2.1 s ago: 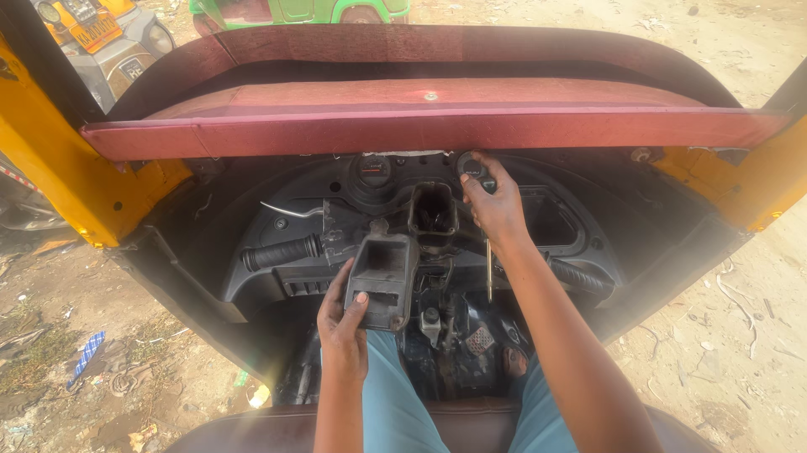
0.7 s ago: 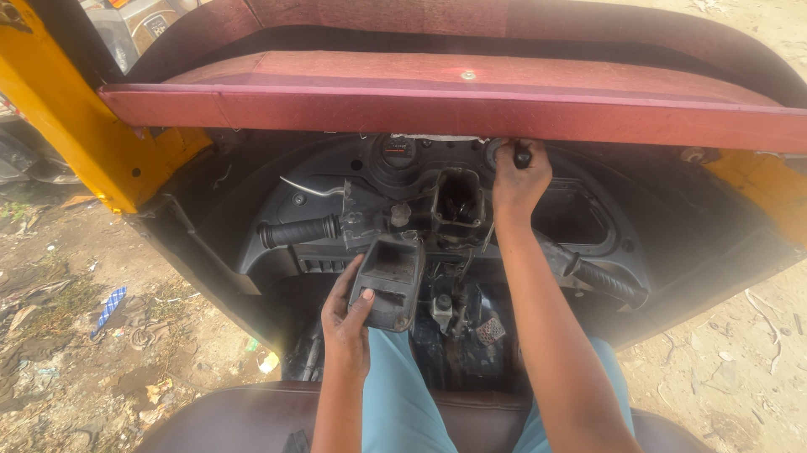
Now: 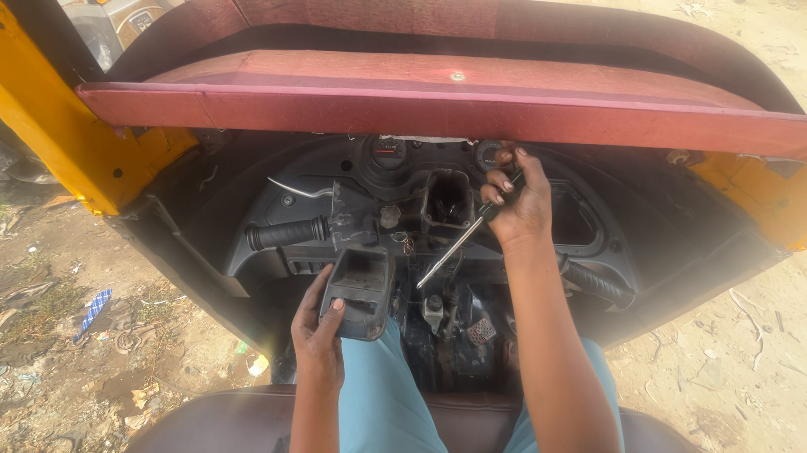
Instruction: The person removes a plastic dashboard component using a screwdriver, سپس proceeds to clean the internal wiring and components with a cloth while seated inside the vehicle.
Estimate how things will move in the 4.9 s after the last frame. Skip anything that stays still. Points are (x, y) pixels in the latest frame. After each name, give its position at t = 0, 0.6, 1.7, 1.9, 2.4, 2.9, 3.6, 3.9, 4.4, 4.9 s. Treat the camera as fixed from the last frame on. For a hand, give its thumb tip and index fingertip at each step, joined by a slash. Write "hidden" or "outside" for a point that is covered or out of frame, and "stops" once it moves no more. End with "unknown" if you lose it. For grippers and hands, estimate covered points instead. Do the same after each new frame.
dark gray plastic dashboard cover: (359, 292) (351, 273) (365, 70) (374, 63) (357, 87) stops
green-handled screwdriver: (474, 226) (485, 223) (550, 319) (544, 324) (519, 305) (379, 310) (230, 442) (274, 436) stops
gray cleaning cloth: (266, 438) (266, 438) (266, 438) (266, 438) (266, 438) (266, 438) (266, 438) (277, 441) outside (383, 330)
left hand: (342, 301)/(332, 270) (351, 309)/(323, 260) (335, 44)/(305, 18) (334, 39)/(302, 12) (503, 332)/(502, 286) (404, 319)/(399, 311) (221, 434)/(214, 430) outside (299, 447)/(292, 444) (374, 285)/(394, 264)
right hand: (519, 151)/(511, 146) (527, 152)/(526, 158) (579, 239)/(556, 238) (578, 244)/(560, 245) (591, 264)/(567, 252) (560, 261)/(549, 250) (592, 289)/(577, 283) (592, 293)/(575, 284) (568, 309)/(549, 302) (427, 301)/(427, 250)

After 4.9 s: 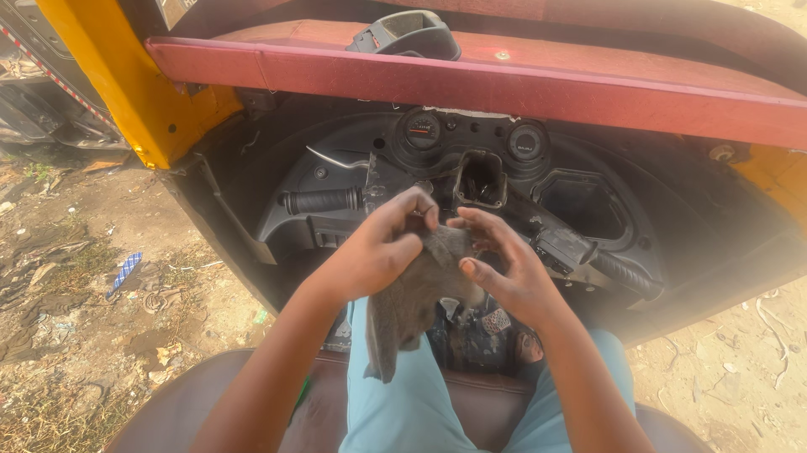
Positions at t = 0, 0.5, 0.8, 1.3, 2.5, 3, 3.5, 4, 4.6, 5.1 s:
gray cleaning cloth: (417, 288) (509, 246) (517, 253) (594, 226) (520, 250) (539, 281) (558, 281) (472, 152) (455, 150) (465, 147)
left hand: (410, 247)/(431, 227) (467, 171)/(484, 159) (543, 201)/(535, 184) (565, 235)/(583, 220) (569, 284)/(579, 266) (513, 349)/(520, 310) (550, 343)/(547, 304) (434, 165)/(431, 150) (436, 161)/(426, 150) (451, 157)/(429, 151)
right hand: (461, 265)/(462, 218) (520, 221)/(505, 221) (564, 226)/(553, 201) (579, 242)/(583, 221) (530, 268)/(535, 255) (539, 259)/(540, 247) (552, 257)/(553, 246) (479, 173)/(491, 157) (489, 172)/(484, 162) (491, 166)/(494, 159)

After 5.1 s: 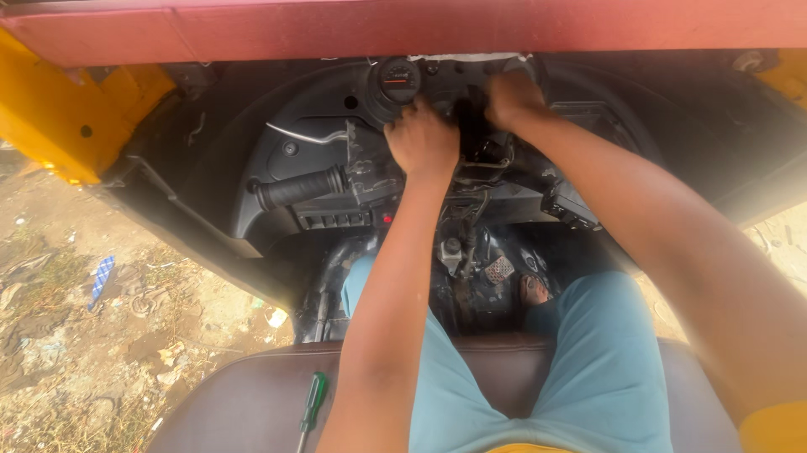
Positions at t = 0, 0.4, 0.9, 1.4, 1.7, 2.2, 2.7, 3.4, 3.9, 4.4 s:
gray cleaning cloth: (464, 98) (469, 98) (471, 105) (467, 125) (468, 109) (602, 129) (607, 124) (597, 122) (590, 123) (514, 97)
left hand: (449, 114)/(421, 109) (440, 117)/(429, 116) (438, 109)/(426, 106) (441, 113)/(431, 116) (440, 106)/(428, 108) (445, 108)/(430, 107) (448, 104)/(430, 85) (448, 104)/(435, 107) stops
right hand: (493, 115)/(494, 105) (502, 117)/(501, 106) (497, 118)/(497, 112) (492, 120)/(481, 92) (491, 119)/(490, 113) (646, 86)/(626, 74) (636, 84)/(613, 65) (627, 86)/(612, 67) (622, 95)/(610, 77) (507, 116)/(515, 112)

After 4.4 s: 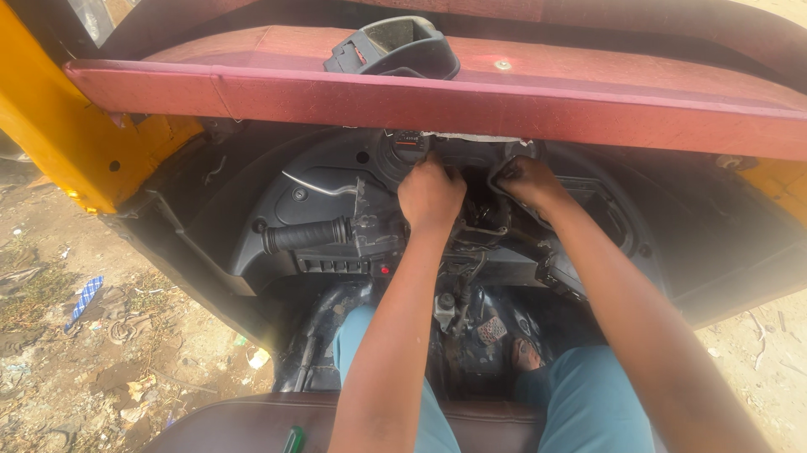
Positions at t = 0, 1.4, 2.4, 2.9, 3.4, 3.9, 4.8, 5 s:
gray cleaning cloth: (511, 164) (495, 173) (507, 153) (491, 177) (493, 173) (498, 188) (483, 164) (483, 164)
left hand: (447, 168)/(438, 169) (447, 163)/(436, 162) (465, 177)/(459, 175) (461, 170)/(451, 165) (467, 168)/(453, 166) (467, 171)/(453, 172) stops
right hand: (503, 180)/(510, 176) (491, 183)/(500, 179) (494, 173)/(503, 164) (496, 191)/(510, 181) (490, 174)/(505, 169) (498, 209)/(499, 187) (496, 181)/(505, 173) (500, 173)/(504, 169)

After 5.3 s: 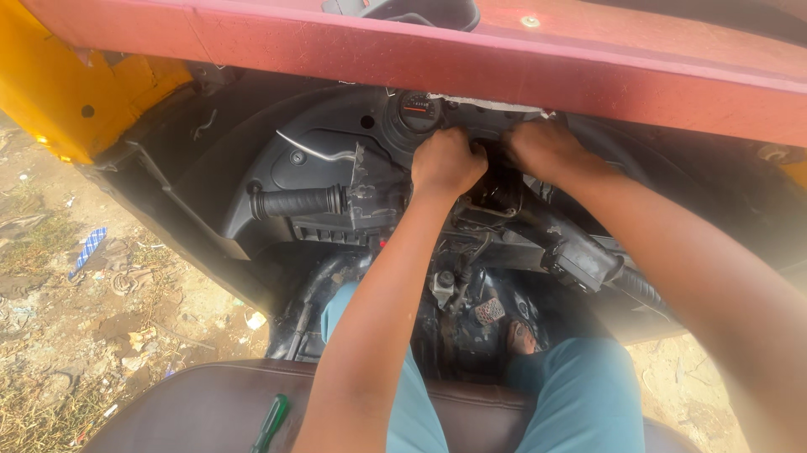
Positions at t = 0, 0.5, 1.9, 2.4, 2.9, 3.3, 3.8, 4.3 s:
gray cleaning cloth: (497, 138) (488, 136) (499, 138) (497, 137) (592, 160) (508, 173) (500, 159) (496, 154)
left hand: (476, 148)/(464, 151) (470, 140)/(460, 150) (465, 135)/(456, 141) stops
right hand: (515, 150)/(515, 149) (508, 153)/(519, 145) (509, 155)/(517, 147) (505, 154)/(509, 145) (667, 140)/(656, 115) (518, 173)/(517, 155) (507, 167)/(518, 120) (500, 152)/(517, 148)

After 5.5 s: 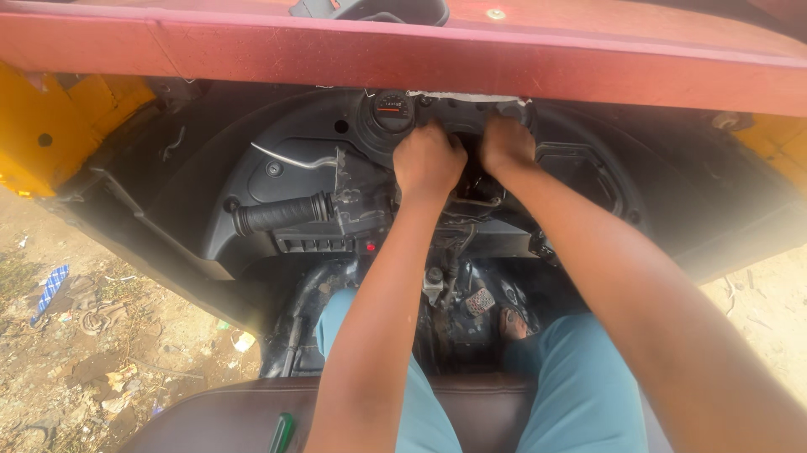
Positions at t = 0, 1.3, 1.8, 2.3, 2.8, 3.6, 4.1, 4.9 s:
gray cleaning cloth: (479, 141) (473, 161) (472, 149) (491, 148) (490, 166) (580, 185) (571, 167) (571, 188)
left hand: (449, 135)/(440, 141) (448, 135)/(436, 141) (441, 127)/(432, 131) (451, 126)/(435, 122) (446, 135)/(435, 137) (442, 131)/(432, 134) (457, 130)/(453, 121) (602, 106)/(592, 109)
right hand: (491, 134)/(492, 114) (491, 165)/(472, 150) (490, 163)/(466, 123) (499, 163)/(490, 152) (514, 197)/(493, 170) (600, 158)/(606, 126) (603, 130)/(602, 128) (585, 170)/(611, 126)

